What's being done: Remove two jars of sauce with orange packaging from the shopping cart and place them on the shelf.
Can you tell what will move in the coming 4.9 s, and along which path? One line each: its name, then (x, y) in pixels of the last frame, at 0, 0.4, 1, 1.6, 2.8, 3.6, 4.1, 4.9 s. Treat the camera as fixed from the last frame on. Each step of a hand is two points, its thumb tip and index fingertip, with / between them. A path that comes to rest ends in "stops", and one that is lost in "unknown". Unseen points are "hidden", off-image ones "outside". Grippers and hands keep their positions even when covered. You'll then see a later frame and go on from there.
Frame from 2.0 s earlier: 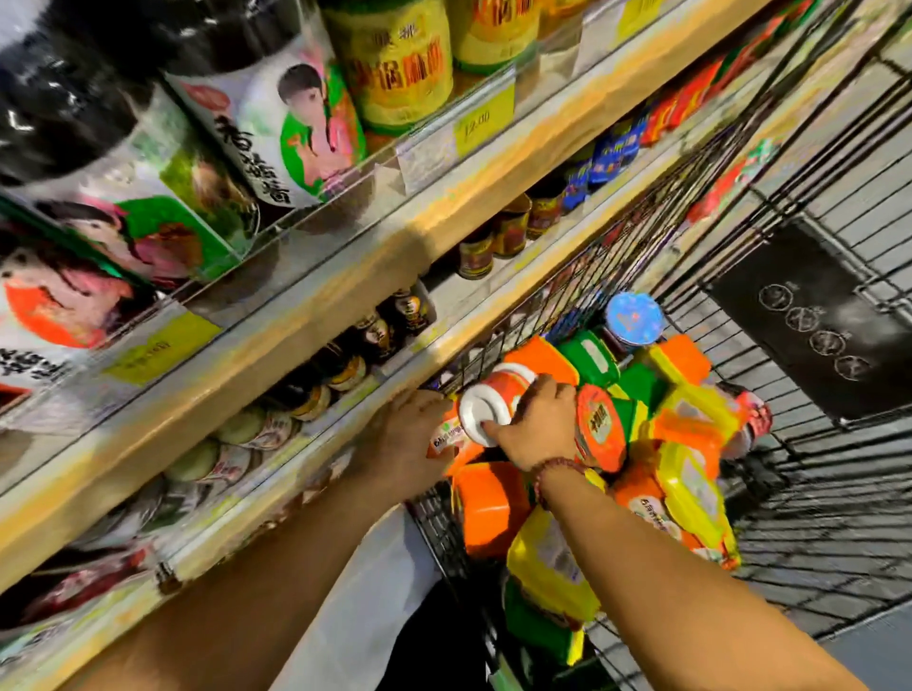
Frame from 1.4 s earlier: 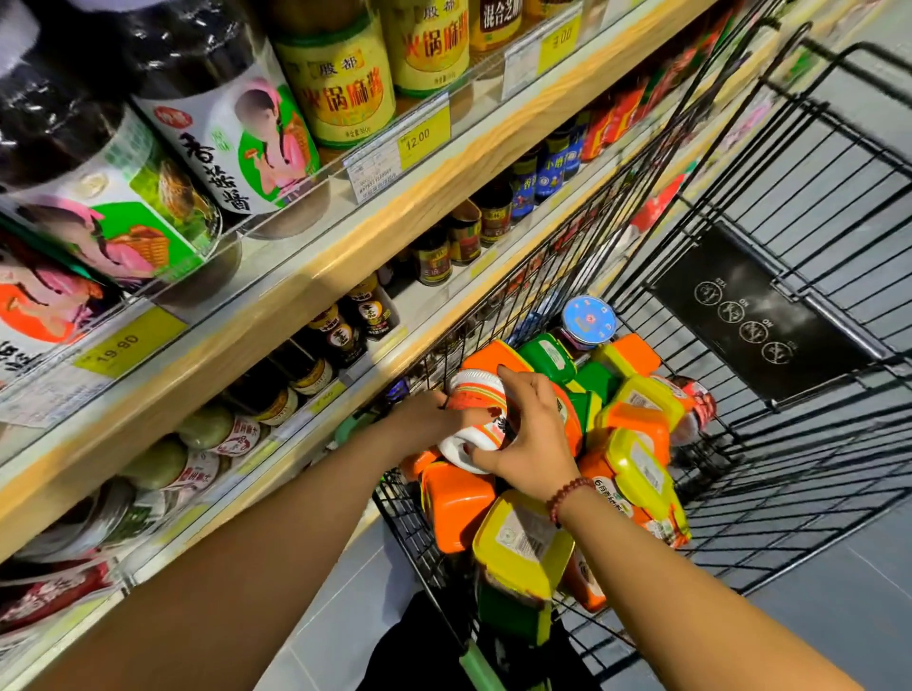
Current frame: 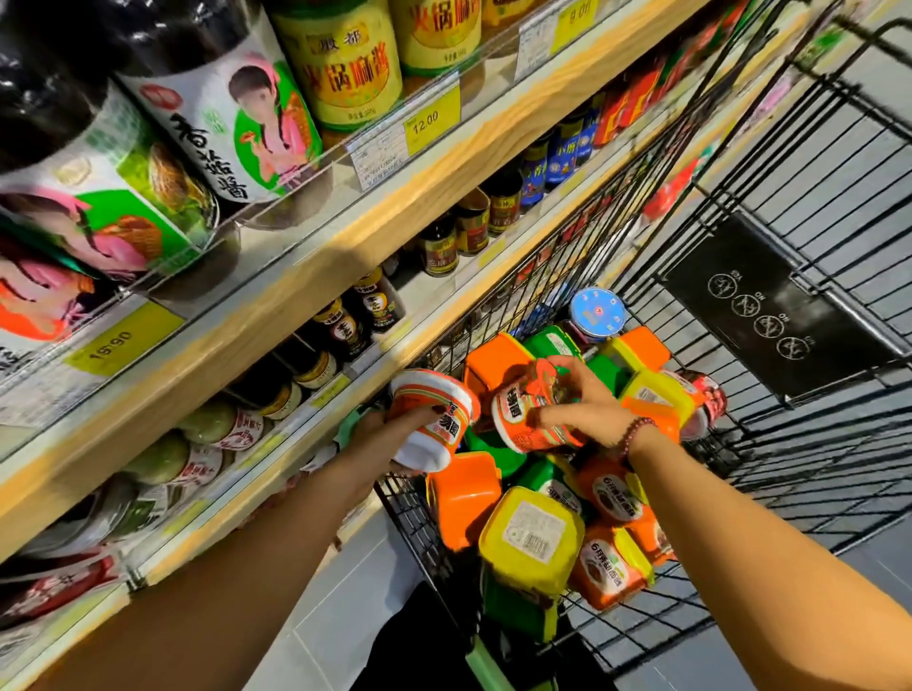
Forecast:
round orange and white sauce tub: (432, 419) (420, 418) (389, 494) outside hidden hidden hidden hidden
round orange and white sauce tub: (532, 409) (535, 423) (536, 462) outside hidden hidden hidden hidden
left hand: (438, 409)/(429, 410) (432, 417)/(423, 416) (395, 494)/(395, 472) outside unknown
right hand: (530, 421)/(539, 364) (553, 429)/(538, 391) (568, 432)/(572, 471) outside unknown

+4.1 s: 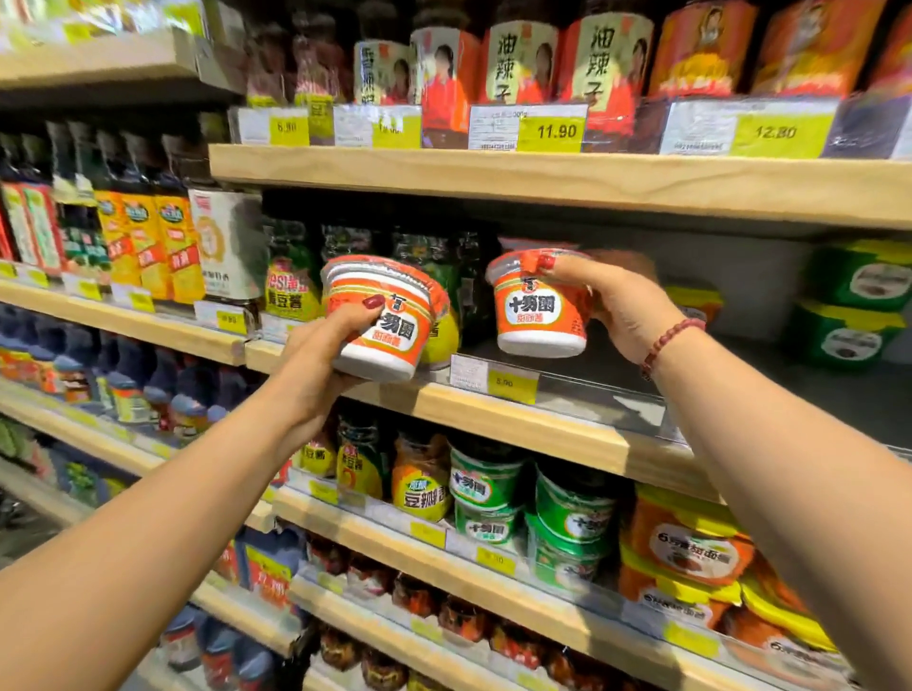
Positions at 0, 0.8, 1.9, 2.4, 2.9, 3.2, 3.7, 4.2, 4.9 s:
round orange and white sauce tub: (380, 318) (373, 296) (372, 296) (396, 288) (490, 269) (516, 256) (512, 274) (513, 276) (527, 284)
round orange and white sauce tub: (540, 303) (507, 323) (502, 334) (499, 335) (501, 342) stops
left hand: (383, 314)/(393, 313) (365, 295)/(391, 298) (362, 298)/(386, 291) (391, 287)/(411, 277) (483, 262)/(491, 244) (501, 247)/(492, 213) (486, 287)/(484, 254) (476, 302)/(478, 267) (837, 661)/(864, 622)
right hand: (542, 266)/(544, 266) (518, 303)/(512, 292) (515, 316)/(509, 294) (509, 313)/(501, 305) (500, 293)/(510, 265) (509, 270)/(541, 248) (497, 288)/(532, 266) (505, 304)/(540, 274) outside

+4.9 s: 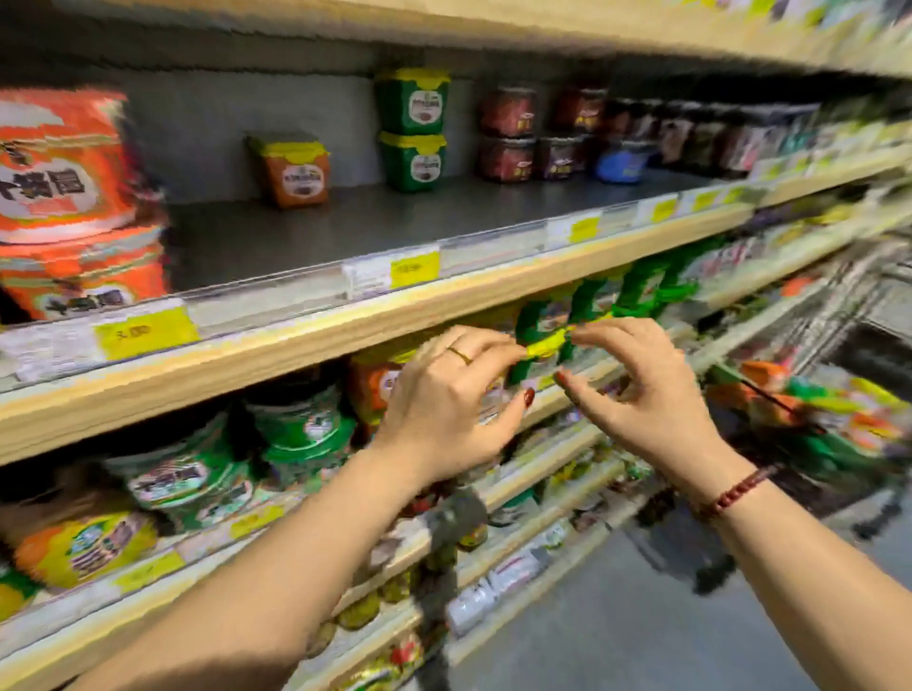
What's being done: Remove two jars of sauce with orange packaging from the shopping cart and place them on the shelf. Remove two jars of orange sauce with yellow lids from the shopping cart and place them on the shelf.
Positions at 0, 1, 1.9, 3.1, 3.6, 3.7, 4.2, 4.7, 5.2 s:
square orange sauce tub with yellow lid: hidden (827, 414) (827, 414) (847, 398) (832, 364) (822, 364) (783, 383) (794, 359) (805, 329)
square orange sauce tub with yellow lid: hidden (864, 403) (864, 403) (864, 403) (863, 402) (862, 405) (854, 415) (861, 409) (857, 371)
left hand: (521, 384)/(520, 352) (845, 395)/(837, 384) (835, 378)/(828, 366) (852, 373)/(832, 373) (857, 335)/(834, 362) (846, 335)/(820, 360) (788, 363)/(789, 369) (814, 331)/(795, 354) (825, 307)/(818, 325)
right hand: (560, 372)/(567, 343) (899, 419)/(909, 407) (861, 403)/(865, 394) (856, 376)/(860, 375) (877, 388)/(885, 400) (872, 387)/(898, 399) (851, 397)/(879, 400) (861, 380)/(870, 394) (875, 340)/(863, 352)

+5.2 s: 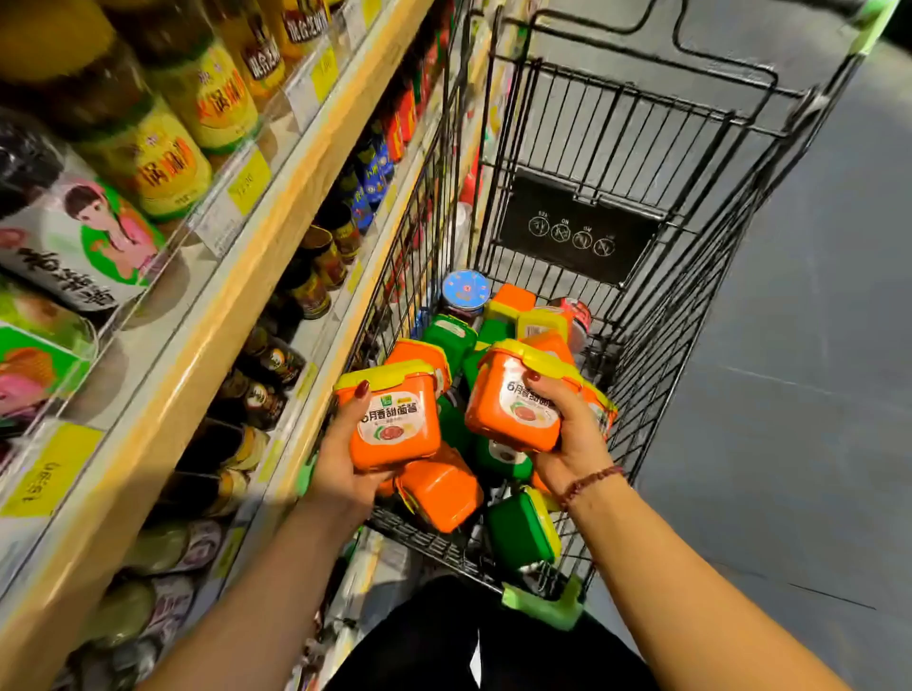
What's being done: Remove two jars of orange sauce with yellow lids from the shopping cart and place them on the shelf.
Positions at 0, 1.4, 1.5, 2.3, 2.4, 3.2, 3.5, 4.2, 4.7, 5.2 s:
square orange sauce tub with yellow lid: (519, 398) outside hidden hidden hidden hidden hidden hidden hidden hidden

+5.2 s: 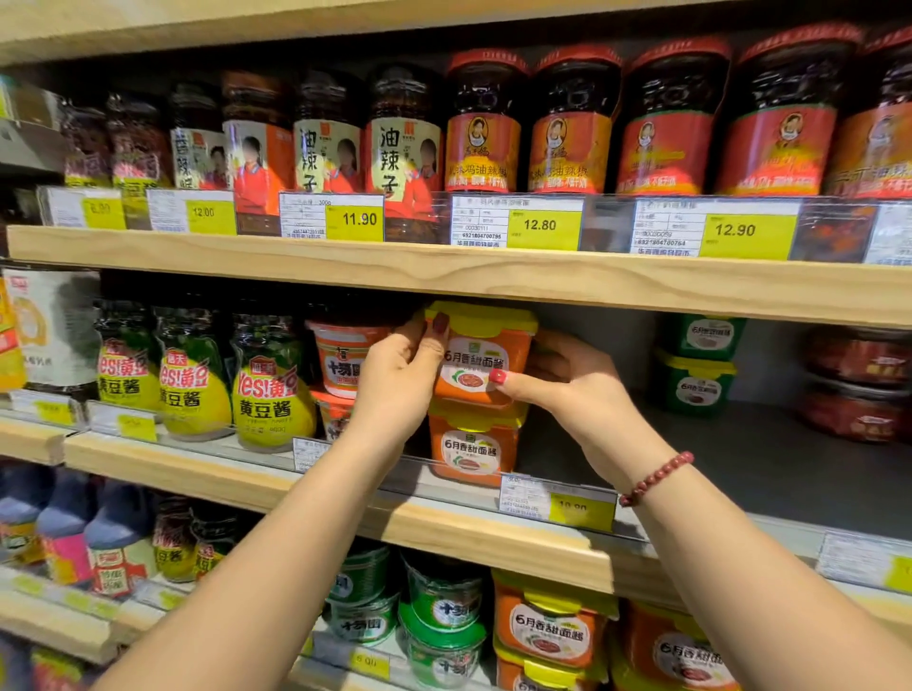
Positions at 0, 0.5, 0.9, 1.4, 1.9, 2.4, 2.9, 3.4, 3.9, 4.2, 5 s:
left hand: (441, 317)/(432, 375) (441, 382)/(453, 377) (442, 389)/(442, 368) (438, 389)/(441, 369) (542, 466)/(549, 437) outside unknown
right hand: (494, 381)/(514, 337) (496, 388)/(516, 362) (496, 397)/(512, 371) (491, 384)/(508, 363) (598, 488)/(606, 450) outside unknown

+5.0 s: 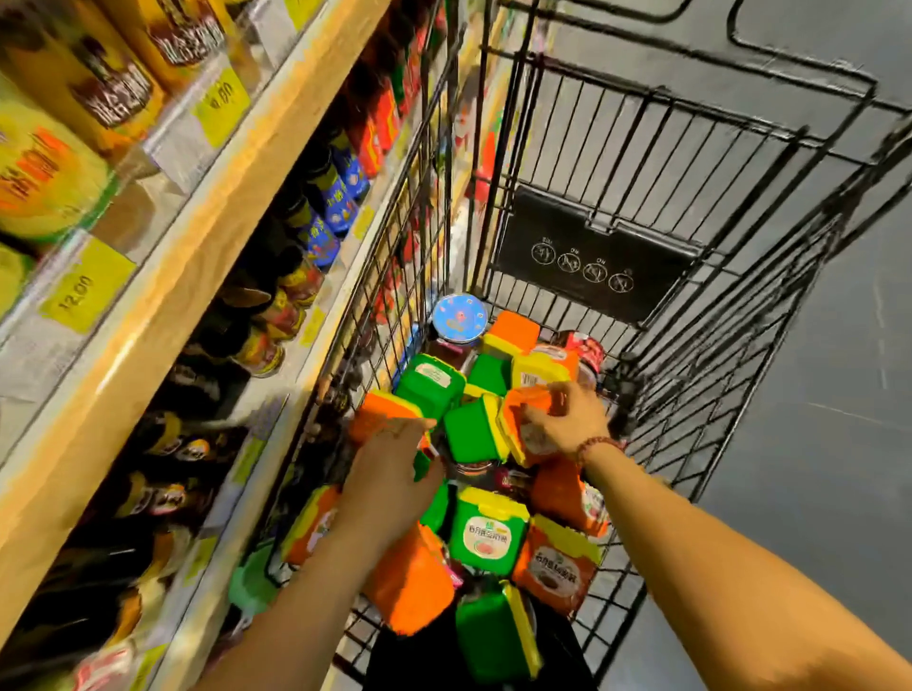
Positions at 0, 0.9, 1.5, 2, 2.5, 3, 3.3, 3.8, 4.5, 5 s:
square orange sauce tub with yellow lid: (532, 423) (523, 442) (487, 440) (452, 430) (431, 411) (439, 409) (440, 416) (426, 422) (382, 410) (329, 498)
square orange sauce tub with yellow lid: (543, 369) (543, 369) (543, 369) (543, 369) (543, 369) (544, 384) (545, 390) (535, 412) (529, 383) (538, 472)
left hand: (438, 460)/(429, 426) (465, 451)/(466, 417) (464, 411)/(448, 426) (442, 414)/(426, 399) (419, 398)/(403, 389) (434, 399)/(420, 391) (435, 406)/(421, 395) (418, 411)/(407, 399) (368, 402)/(384, 385) (321, 508)/(316, 438)
right hand: (525, 410)/(552, 391) (507, 448)/(547, 418) (476, 475)/(518, 425) (518, 412)/(515, 403) (555, 343)/(557, 338) (536, 368)/(547, 335) (536, 381)/(542, 359) (519, 404)/(530, 392) (526, 386)/(529, 380) (547, 462)/(535, 433)

